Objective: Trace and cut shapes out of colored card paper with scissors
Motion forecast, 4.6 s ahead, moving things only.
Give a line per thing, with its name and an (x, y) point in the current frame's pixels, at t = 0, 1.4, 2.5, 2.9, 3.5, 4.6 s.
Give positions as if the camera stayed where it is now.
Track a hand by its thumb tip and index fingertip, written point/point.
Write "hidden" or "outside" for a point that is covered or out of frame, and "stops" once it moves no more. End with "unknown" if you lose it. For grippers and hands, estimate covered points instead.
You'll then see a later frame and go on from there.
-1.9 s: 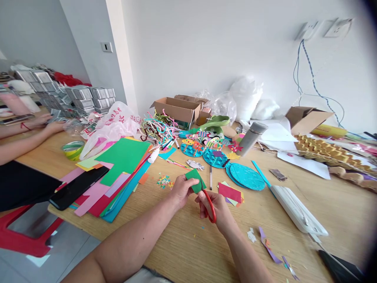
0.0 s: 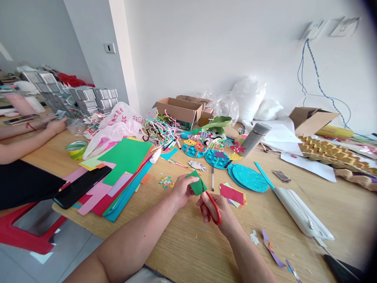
left hand: (199, 178)/(198, 181) (202, 183)/(201, 182) stops

